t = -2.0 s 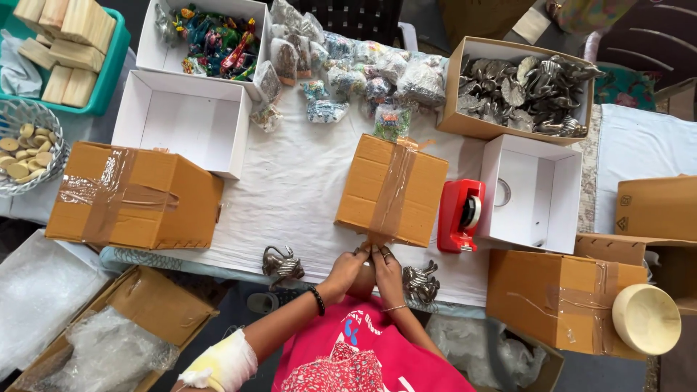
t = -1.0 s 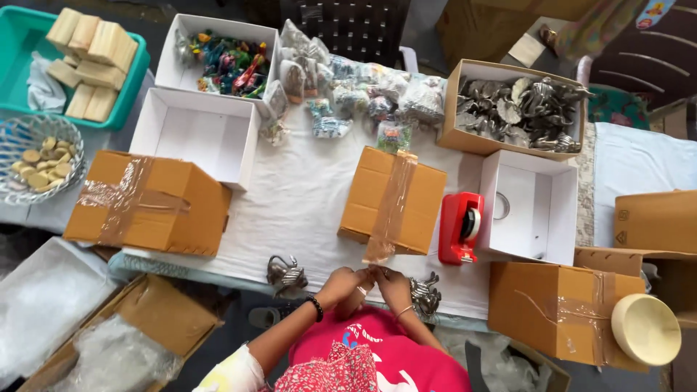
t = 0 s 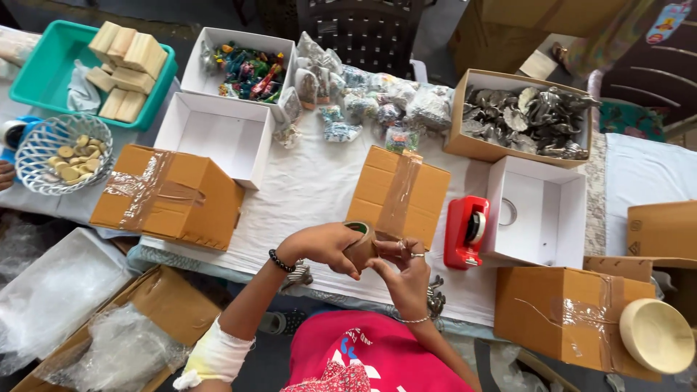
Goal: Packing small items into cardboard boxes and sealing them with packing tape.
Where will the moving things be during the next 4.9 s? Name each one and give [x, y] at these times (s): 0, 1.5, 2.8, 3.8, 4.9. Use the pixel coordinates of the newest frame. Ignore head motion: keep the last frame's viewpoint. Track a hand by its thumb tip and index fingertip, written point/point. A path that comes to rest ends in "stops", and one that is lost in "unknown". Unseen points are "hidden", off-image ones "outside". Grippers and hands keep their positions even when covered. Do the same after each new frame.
small taped cardboard box: [399, 199] [399, 199] [399, 199] [404, 184] [385, 192]
brown packing tape roll: [356, 245] [305, 147] [343, 178] [343, 173] [349, 252]
left hand: [354, 277]/[355, 260] [334, 136]/[309, 141] [355, 179]/[350, 169] [358, 172]/[374, 133] [353, 234]/[344, 236]
right hand: [371, 258]/[394, 244] [488, 204]/[511, 205] [397, 194]/[395, 182] [435, 231]/[444, 229] [344, 174]/[335, 168]

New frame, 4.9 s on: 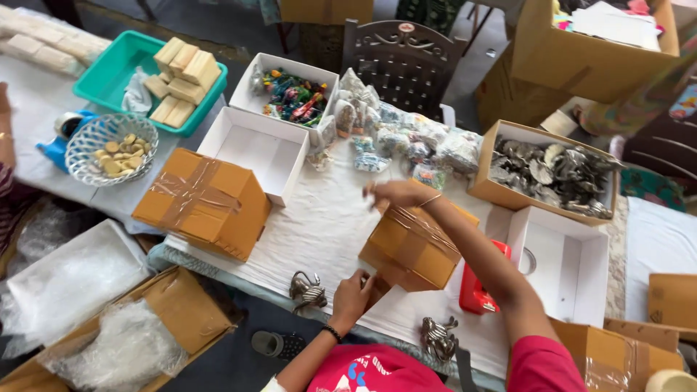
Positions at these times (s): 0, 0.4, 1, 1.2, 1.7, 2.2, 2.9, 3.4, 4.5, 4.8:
brown packing tape roll: [368, 294] [384, 301] [380, 311] [377, 314] [374, 316] [361, 321] [295, 257] [274, 248] [268, 274] [278, 297]
left hand: [375, 277]/[364, 276] [391, 290]/[384, 298] [388, 288]/[388, 289] [388, 285]/[386, 289] [390, 284]/[388, 283] [373, 300]/[371, 299] [296, 237]/[299, 243] [267, 228]/[268, 229] [244, 265]/[243, 262] [271, 269]/[276, 265]
right hand: [377, 217]/[368, 210] [465, 272]/[471, 250] [397, 291]/[392, 285] [396, 291]/[386, 292] [397, 290]/[390, 288] [374, 307]/[370, 305] [402, 280]/[400, 281] [403, 317]/[399, 312] [272, 298]/[279, 275] [291, 321]/[283, 319]

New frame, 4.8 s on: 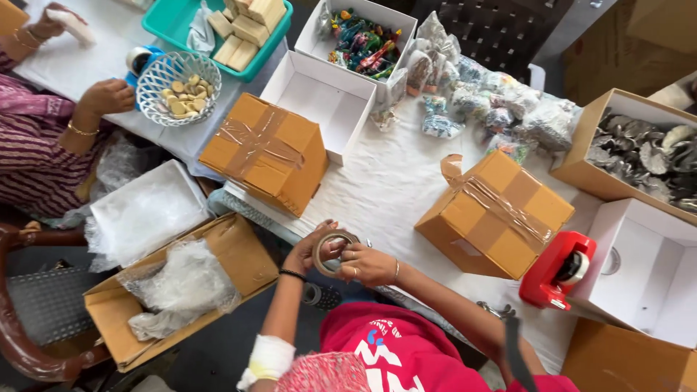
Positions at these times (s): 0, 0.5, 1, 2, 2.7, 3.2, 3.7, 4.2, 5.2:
small taped cardboard box: [498, 216] [498, 216] [498, 216] [504, 221] [490, 205] [480, 186] [490, 189] [478, 185] [486, 202]
brown packing tape roll: [335, 253] [330, 233] stops
left hand: [330, 225]/[335, 221] [309, 217]/[311, 227] [450, 185]/[464, 175] [464, 165]/[465, 155] [437, 154]/[439, 155] [440, 153]/[441, 153] [467, 176]/[463, 174] [429, 158]/[431, 153] [459, 175]/[455, 178]
right hand: [348, 278]/[341, 275] [441, 296]/[446, 285] [561, 229]/[589, 208] [572, 251]/[547, 237] [586, 278]/[594, 269] [464, 190]/[494, 164] [467, 189]/[489, 166] [464, 189]/[480, 169] [459, 194]/[475, 176]

